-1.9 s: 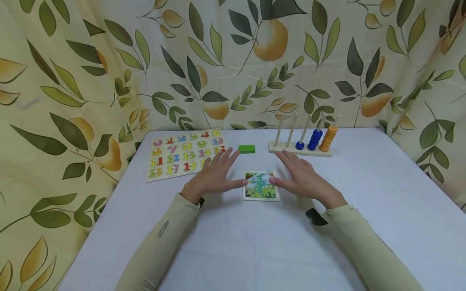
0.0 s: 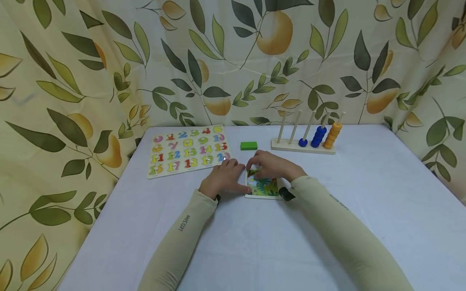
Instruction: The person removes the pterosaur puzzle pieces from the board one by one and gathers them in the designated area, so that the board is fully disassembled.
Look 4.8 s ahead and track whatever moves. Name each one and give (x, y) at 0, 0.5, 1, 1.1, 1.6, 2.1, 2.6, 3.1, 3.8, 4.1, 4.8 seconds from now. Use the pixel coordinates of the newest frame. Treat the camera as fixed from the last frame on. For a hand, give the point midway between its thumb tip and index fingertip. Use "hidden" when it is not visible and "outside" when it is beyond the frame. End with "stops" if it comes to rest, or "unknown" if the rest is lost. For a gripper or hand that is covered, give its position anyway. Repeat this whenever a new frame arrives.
dark green and red corner puzzle piece: (252, 173) (252, 173) (252, 173) (252, 173) (252, 172) (253, 172) (253, 170) (263, 168) (286, 159) (289, 163) (290, 165)
right hand: (258, 174) (259, 176) (259, 176) (258, 176) (259, 175) (259, 172) (263, 167) (274, 164) (297, 156) (300, 158) (302, 162)

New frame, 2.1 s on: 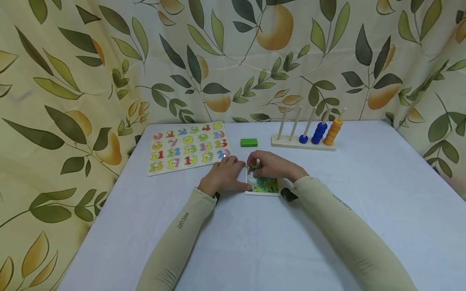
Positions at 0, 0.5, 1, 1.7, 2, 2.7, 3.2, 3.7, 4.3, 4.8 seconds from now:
dark green and red corner puzzle piece: (253, 169) (253, 168) (263, 165) (287, 156) (289, 160) stops
right hand: (259, 169) (263, 165) (274, 161) (297, 153) (300, 155) (302, 159) (286, 156) (265, 171) (263, 173) (266, 169)

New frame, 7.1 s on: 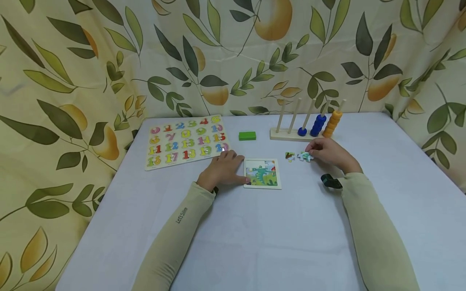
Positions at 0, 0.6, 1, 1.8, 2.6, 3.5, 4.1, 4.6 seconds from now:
right hand: (315, 152) (315, 152) (311, 149) (276, 162) (274, 167) stops

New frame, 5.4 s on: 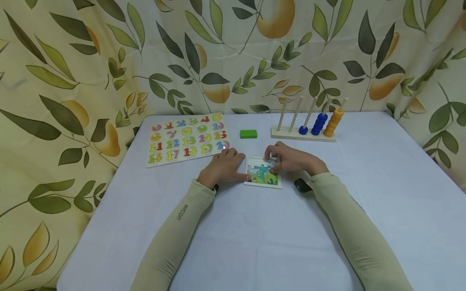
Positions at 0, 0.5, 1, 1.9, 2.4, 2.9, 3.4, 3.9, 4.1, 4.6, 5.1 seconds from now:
pale blue corner puzzle piece: (272, 162) (272, 163) (272, 161) (273, 156) (285, 151) (300, 147) (316, 148) (327, 151) (325, 154) (322, 157) (321, 158)
right hand: (276, 166) (277, 165) (278, 163) (284, 153) (295, 147) (311, 142) (326, 142) (337, 147) (336, 150) (332, 153) (331, 154)

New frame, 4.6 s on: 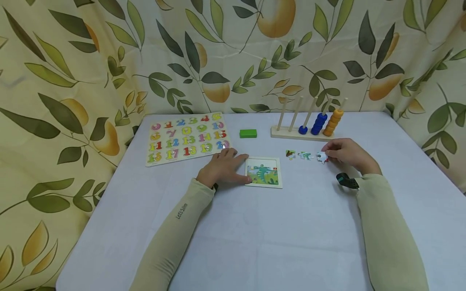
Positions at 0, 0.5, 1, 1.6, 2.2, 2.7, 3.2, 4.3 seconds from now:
right hand: (332, 152) (331, 153) (333, 150) (319, 141) (293, 145) (272, 158) (263, 168) (263, 169)

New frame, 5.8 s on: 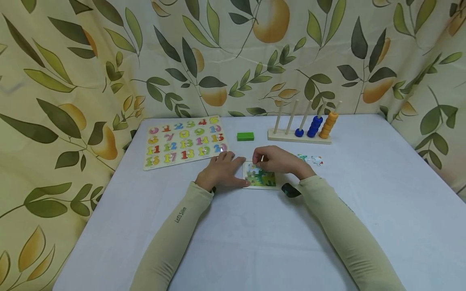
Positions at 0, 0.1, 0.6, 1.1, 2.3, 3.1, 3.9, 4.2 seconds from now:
light blue edge puzzle piece: (254, 169) (256, 169) (266, 166) (275, 165) (288, 166) (288, 167) (289, 168) hidden
right hand: (265, 165) (266, 164) (277, 161) (287, 161) (299, 163) (298, 163) (293, 160) (282, 162)

